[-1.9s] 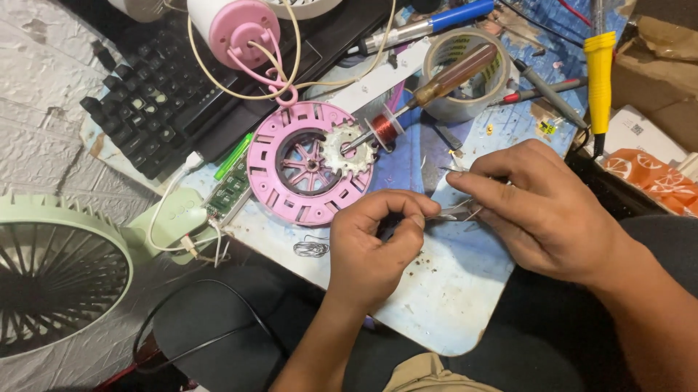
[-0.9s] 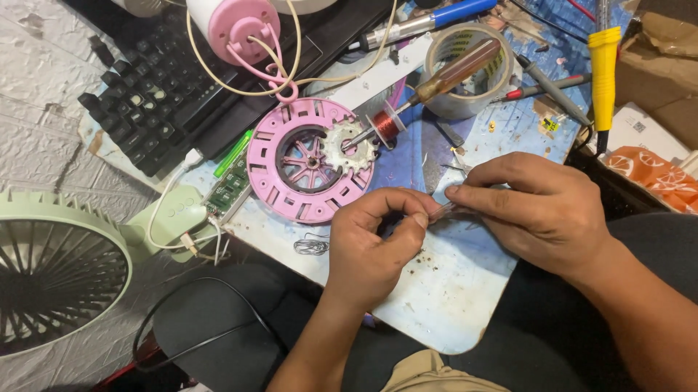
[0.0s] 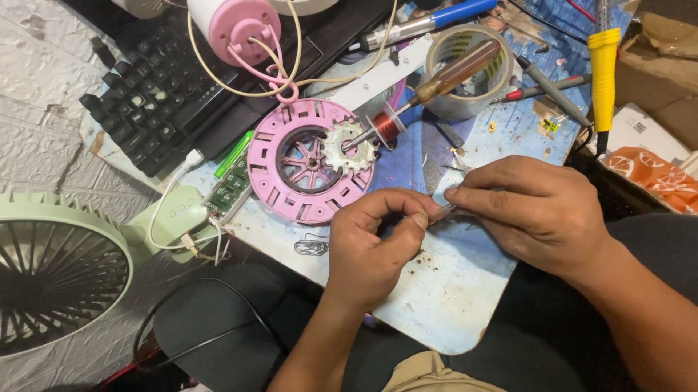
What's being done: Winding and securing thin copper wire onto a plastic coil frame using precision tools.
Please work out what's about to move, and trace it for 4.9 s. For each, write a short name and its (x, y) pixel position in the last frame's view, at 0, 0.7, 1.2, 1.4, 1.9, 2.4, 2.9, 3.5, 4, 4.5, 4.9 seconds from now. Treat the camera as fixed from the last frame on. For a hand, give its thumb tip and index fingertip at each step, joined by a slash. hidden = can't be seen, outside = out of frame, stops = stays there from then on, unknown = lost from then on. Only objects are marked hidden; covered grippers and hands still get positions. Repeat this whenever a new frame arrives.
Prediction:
right hand: (458, 211)/(450, 194) (461, 209)/(450, 197) (463, 209)/(451, 191) (473, 205)/(453, 194) (471, 205)/(453, 195) (490, 205)/(457, 201) (475, 217)/(453, 201) (460, 216)/(451, 192) stops

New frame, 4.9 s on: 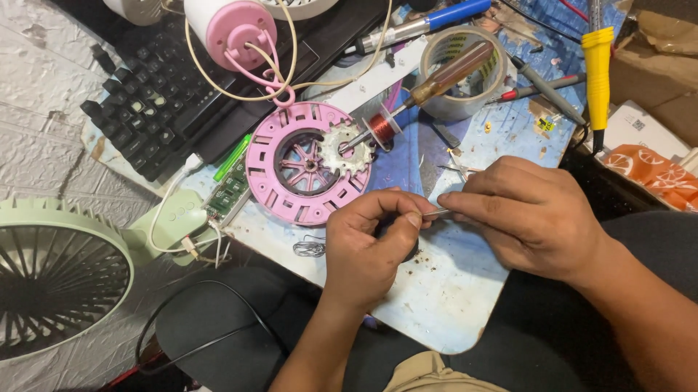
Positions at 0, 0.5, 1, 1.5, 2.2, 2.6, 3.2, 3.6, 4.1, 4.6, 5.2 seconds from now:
metal tweezers: (441, 215) (441, 213) (438, 215) (439, 216) (442, 217) (464, 212) (484, 226) (508, 232) (494, 228) (499, 235) (500, 225)
left hand: (416, 214)/(421, 218) (417, 216)/(423, 219) (414, 214)/(418, 219) (416, 217)/(420, 221) (418, 217)/(424, 220) (421, 216)/(431, 219) (432, 219)/(434, 226) (428, 218)/(429, 225) stops
right hand: (457, 218)/(445, 197) (467, 208)/(446, 197) (471, 213)/(440, 204) (464, 215)/(444, 205) (470, 214)/(448, 204) (459, 240)/(455, 196) (453, 208)/(452, 220) (452, 224)/(443, 203) (455, 211)/(453, 217) (449, 216)/(446, 216) (460, 206)/(452, 213)

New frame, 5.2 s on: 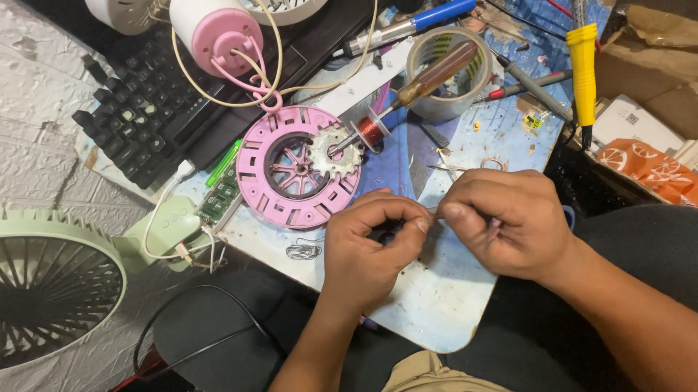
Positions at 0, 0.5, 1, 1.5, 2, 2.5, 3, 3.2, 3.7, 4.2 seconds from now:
metal tweezers: (493, 226) (482, 235) (469, 203) (467, 208) (434, 217) (428, 217) (426, 217) (427, 216) (426, 215) (479, 202)
left hand: (424, 221)/(422, 231) (425, 224)/(423, 233) (418, 217)/(423, 218) (427, 225)/(426, 218) (411, 214)/(416, 216) (411, 215)/(416, 213) (409, 216)/(416, 213) (410, 217)/(418, 216) (412, 216)/(418, 213) (428, 219)/(430, 219)
right hand: (452, 208)/(446, 216) (444, 214)/(441, 216) (448, 219)/(439, 194) (438, 208)/(437, 213) (449, 210)/(445, 227) (441, 216)/(441, 228) (436, 211)/(444, 237) (442, 206)/(450, 231) (440, 207)/(444, 230) (438, 214)/(431, 200)

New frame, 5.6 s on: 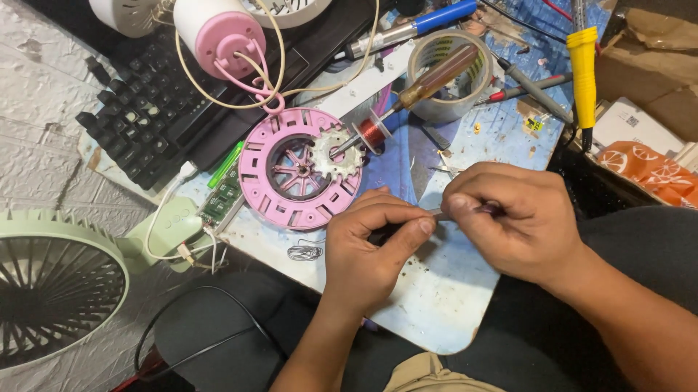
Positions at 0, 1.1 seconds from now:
metal tweezers: (480, 209) (452, 211)

